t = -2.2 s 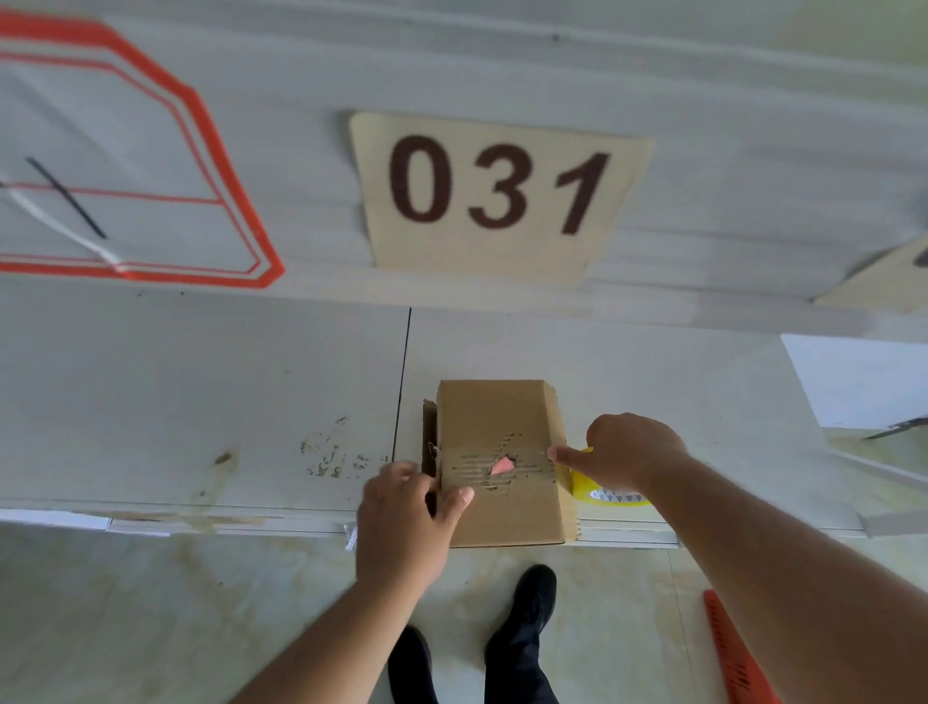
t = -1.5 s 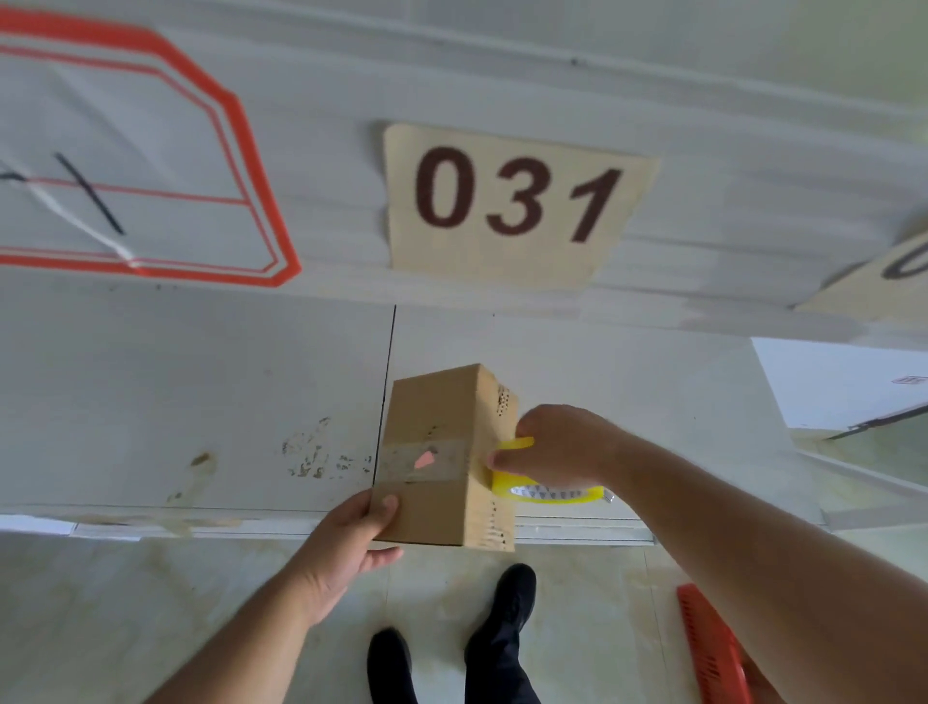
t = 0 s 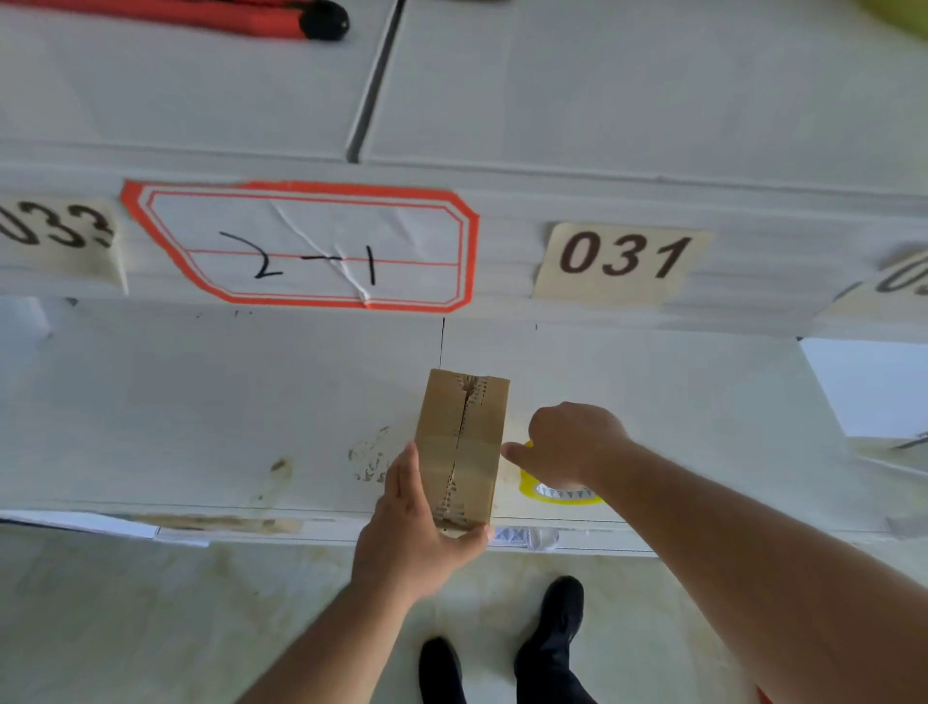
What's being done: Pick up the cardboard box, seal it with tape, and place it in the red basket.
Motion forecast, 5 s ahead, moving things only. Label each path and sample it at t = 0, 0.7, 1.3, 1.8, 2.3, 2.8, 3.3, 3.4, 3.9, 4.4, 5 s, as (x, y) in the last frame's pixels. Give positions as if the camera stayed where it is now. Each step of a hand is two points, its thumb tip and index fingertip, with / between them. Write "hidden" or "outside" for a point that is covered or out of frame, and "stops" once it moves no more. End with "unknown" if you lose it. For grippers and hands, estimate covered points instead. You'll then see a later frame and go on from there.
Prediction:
small cardboard box: (461, 450) (464, 443) (496, 457) (496, 470) (498, 464) (502, 462) (507, 462) (500, 460) (478, 454) (482, 451) (486, 454)
yellow tape roll: (560, 479) (547, 480) (561, 445) (484, 453) (619, 484) (605, 495) (608, 464) (575, 456) (506, 456) (624, 477) (605, 496)
left hand: (490, 528)/(408, 436) (480, 488)/(415, 432) (505, 479)/(461, 430) (474, 488)/(459, 456) (476, 482)/(464, 451) (492, 481)/(468, 430) (529, 485)/(489, 453) (494, 483)/(490, 454) (525, 510)/(432, 442) (522, 507)/(434, 438) (517, 513)/(435, 437)
right hand: (506, 438)/(546, 453) (502, 448)/(532, 458) (540, 418)/(566, 434) (445, 436)/(484, 436) (566, 458)/(611, 467) (553, 467)/(591, 467) (555, 422)/(613, 440) (524, 420)/(586, 434) (441, 417)/(492, 427) (553, 442)/(613, 451) (552, 461)/(606, 484)

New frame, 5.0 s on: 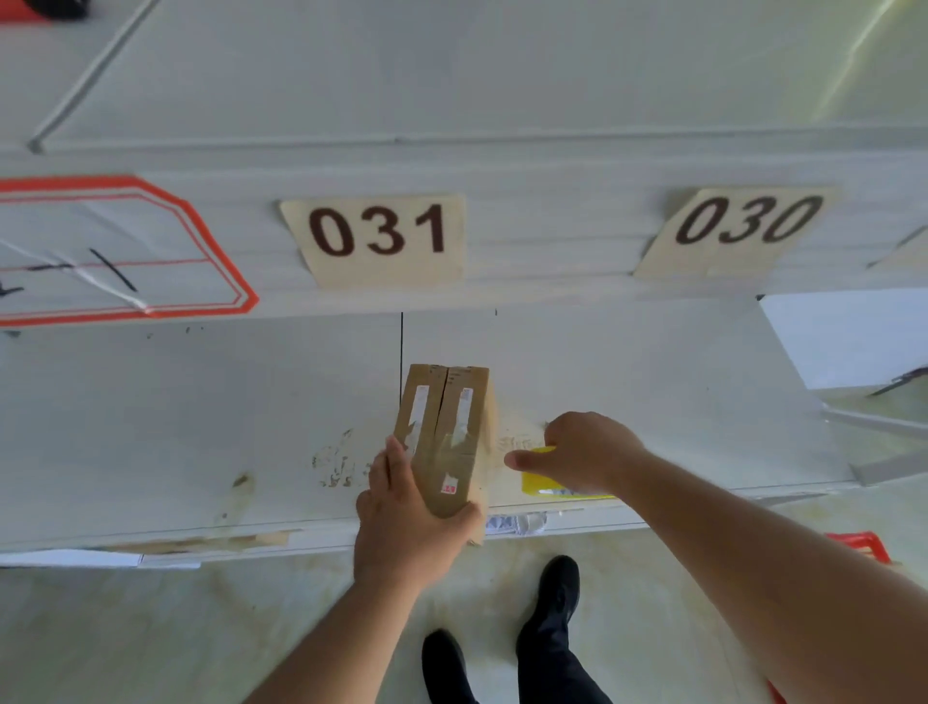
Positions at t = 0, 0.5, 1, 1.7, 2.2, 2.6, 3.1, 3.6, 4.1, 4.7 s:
small cardboard box: (444, 447) (472, 450) (464, 430) (491, 417) (500, 427) (480, 467) (472, 469) stops
yellow tape roll: (563, 476) (490, 447) (459, 417) (463, 414) (472, 421) (437, 450) (430, 463) (421, 465) stops
slim metal craft knife: (612, 446) (612, 446) (612, 446) (612, 446) (596, 389) (565, 471) (542, 408) (528, 401) (522, 412) (511, 415)
left hand: (475, 503)/(390, 435) (420, 446)/(416, 449) (411, 423)/(367, 403) (449, 353)/(449, 388) (467, 356)/(457, 407) (465, 389)/(447, 429) (455, 399)/(440, 436) (451, 416)/(458, 434) (449, 418)/(458, 426) (445, 415)/(457, 425)
right hand: (507, 447)/(565, 464) (469, 409)/(489, 438) (439, 361)/(486, 399) (602, 467)/(610, 457) (536, 396)/(553, 427) (513, 478)/(518, 520) (501, 428)/(523, 444) (498, 416)/(518, 436) (517, 432)/(518, 450) (496, 430)/(499, 446)

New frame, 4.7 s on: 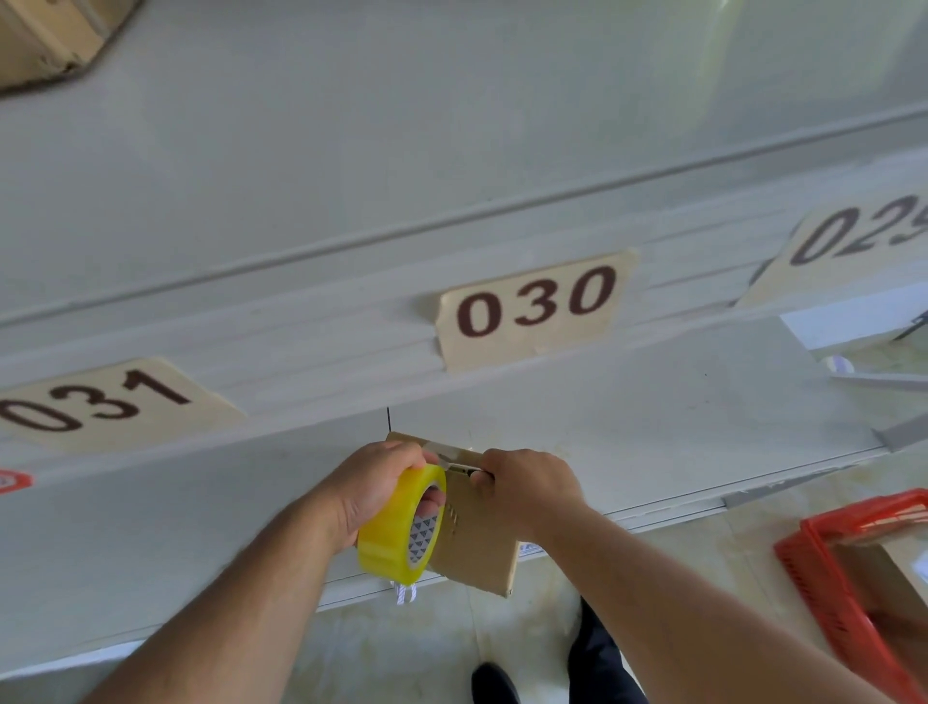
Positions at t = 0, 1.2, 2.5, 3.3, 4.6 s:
small cardboard box: (461, 514) (458, 514) (483, 473) stops
yellow tape roll: (402, 523) (394, 539) (372, 631) outside outside
left hand: (423, 461)/(439, 468) (391, 488)/(412, 474) (331, 550)/(259, 479) (491, 641)/(446, 577) (557, 649)/(513, 551)
right hand: (483, 465)/(490, 481) (434, 434)/(451, 457) (359, 571)/(374, 495) outside/(515, 649) outside/(571, 696)

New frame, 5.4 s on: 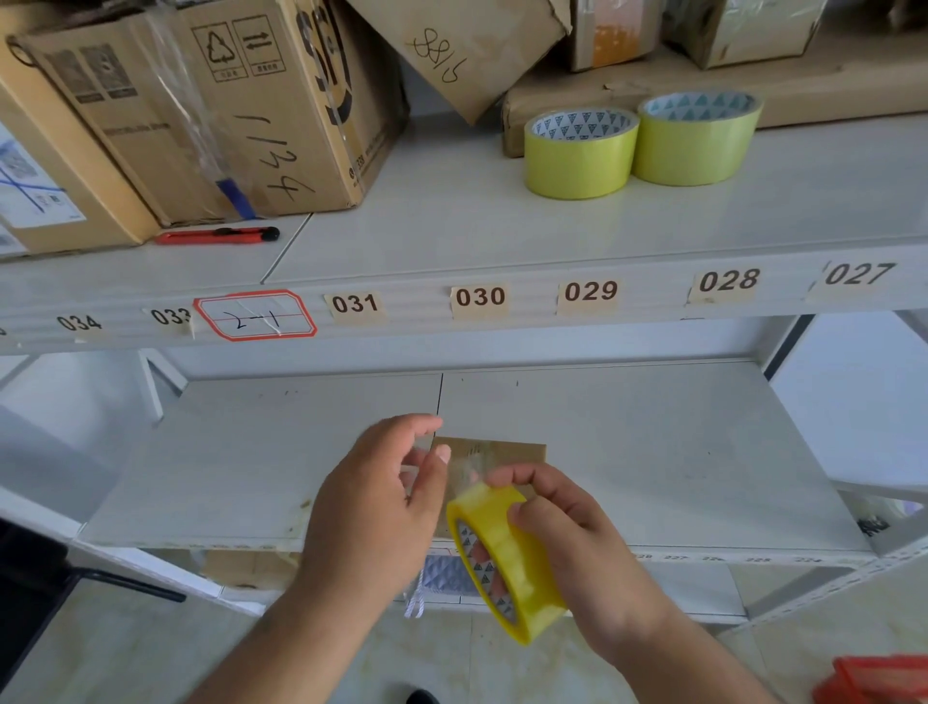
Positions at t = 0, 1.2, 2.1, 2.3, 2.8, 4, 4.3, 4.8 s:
yellow tape roll: (506, 562) (500, 563) (505, 559) (505, 560) (506, 560) (409, 519) (352, 486) (311, 491)
left hand: (441, 445)/(444, 425) (448, 443)/(455, 417) (484, 468)/(474, 448) (486, 467)/(476, 456) (481, 467)/(482, 462) (420, 493)/(436, 501) (367, 490)/(358, 515) (357, 495)/(351, 487)
right hand: (517, 521)/(482, 490) (511, 518)/(476, 492) (505, 514)/(469, 499) (505, 515)/(469, 498) (503, 514)/(467, 496) (426, 485)/(420, 495) (435, 480)/(423, 501) (518, 504)/(538, 479)

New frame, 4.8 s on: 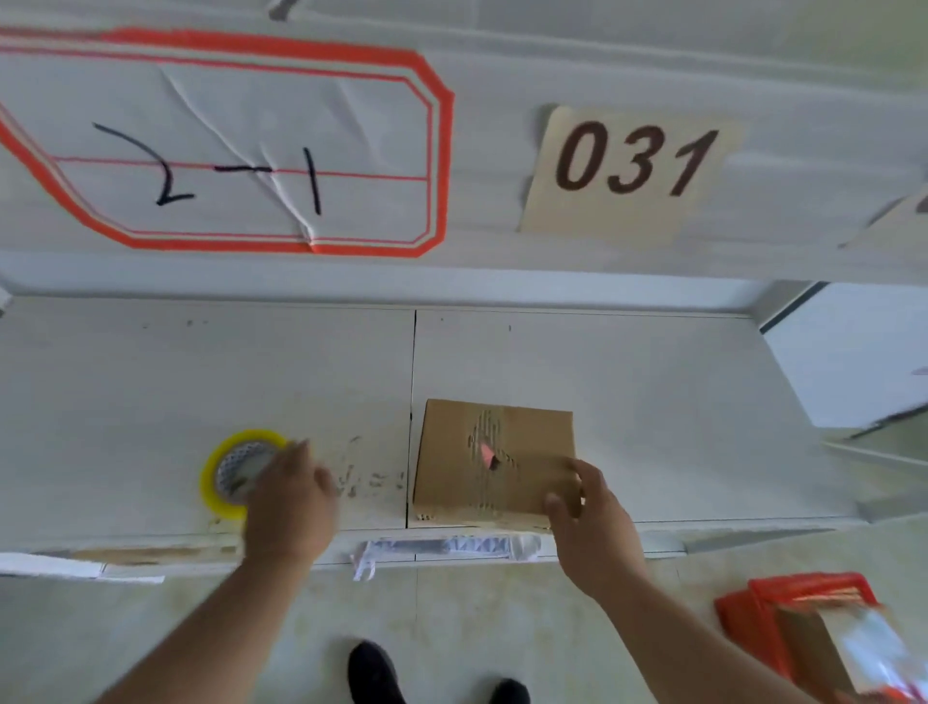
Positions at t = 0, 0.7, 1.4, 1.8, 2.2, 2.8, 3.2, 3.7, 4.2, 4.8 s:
small cardboard box: (494, 464) (499, 458) (497, 464) (506, 473) (500, 472) (504, 485) (492, 481) (489, 503) (496, 474) (490, 482)
left hand: (319, 475)/(306, 462) (438, 455)/(410, 446) (425, 487)/(412, 484) (446, 441)/(426, 434) (444, 439)/(426, 432) (448, 488)/(470, 489) (444, 463)/(406, 451) (441, 485)/(409, 509) (462, 451)/(417, 423) (465, 457)/(438, 426)
right hand: (552, 492)/(570, 459) (471, 483)/(474, 432) (510, 508)/(501, 457) (463, 534)/(479, 460) (455, 505)/(494, 397) (499, 514)/(488, 469) (471, 515)/(479, 472) (514, 455)/(518, 467) (477, 552)/(478, 496) (481, 468)/(517, 413)

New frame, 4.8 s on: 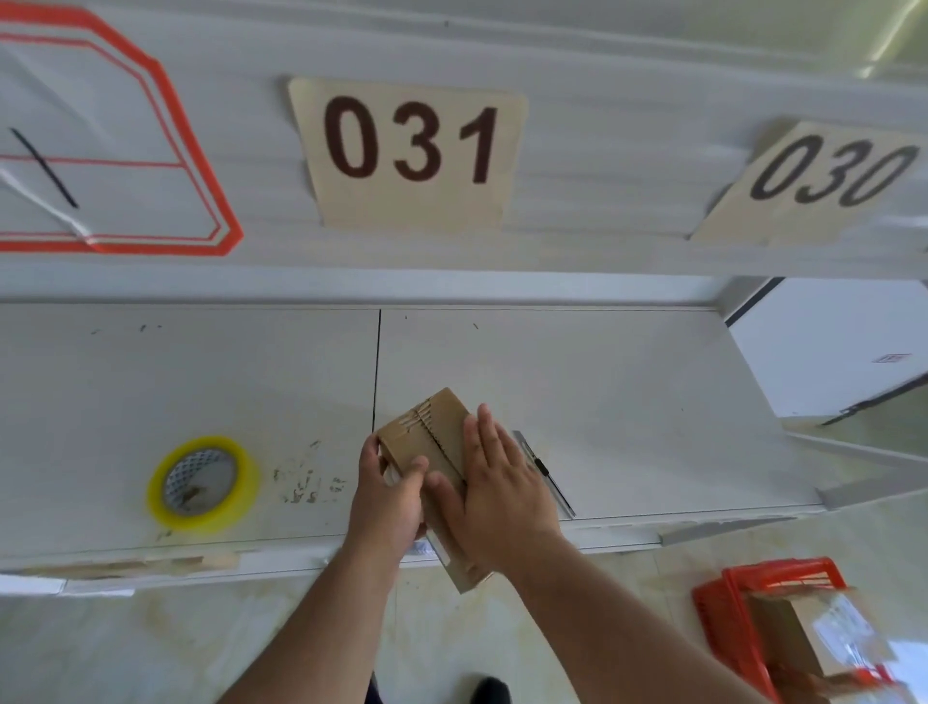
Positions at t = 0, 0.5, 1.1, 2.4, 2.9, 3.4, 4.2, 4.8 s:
small cardboard box: (447, 482) (461, 484) (458, 481) (471, 454) stops
yellow tape roll: (203, 485) (203, 485) (203, 485) (204, 447) (359, 549) (508, 598) (629, 465) (611, 400)
left hand: (420, 458)/(394, 427) (436, 463)/(418, 443) (428, 476)/(431, 454) (221, 485)/(209, 474) (311, 483)/(328, 423) (527, 678)/(489, 544) (328, 485)/(342, 495) (352, 467)/(364, 473)
right hand: (433, 469)/(473, 411) (491, 491)/(483, 483) (490, 488)/(474, 489) (415, 551)/(411, 546) (370, 609)/(398, 613) (526, 624)/(519, 645) (546, 446)/(614, 447) (551, 390)/(611, 387)

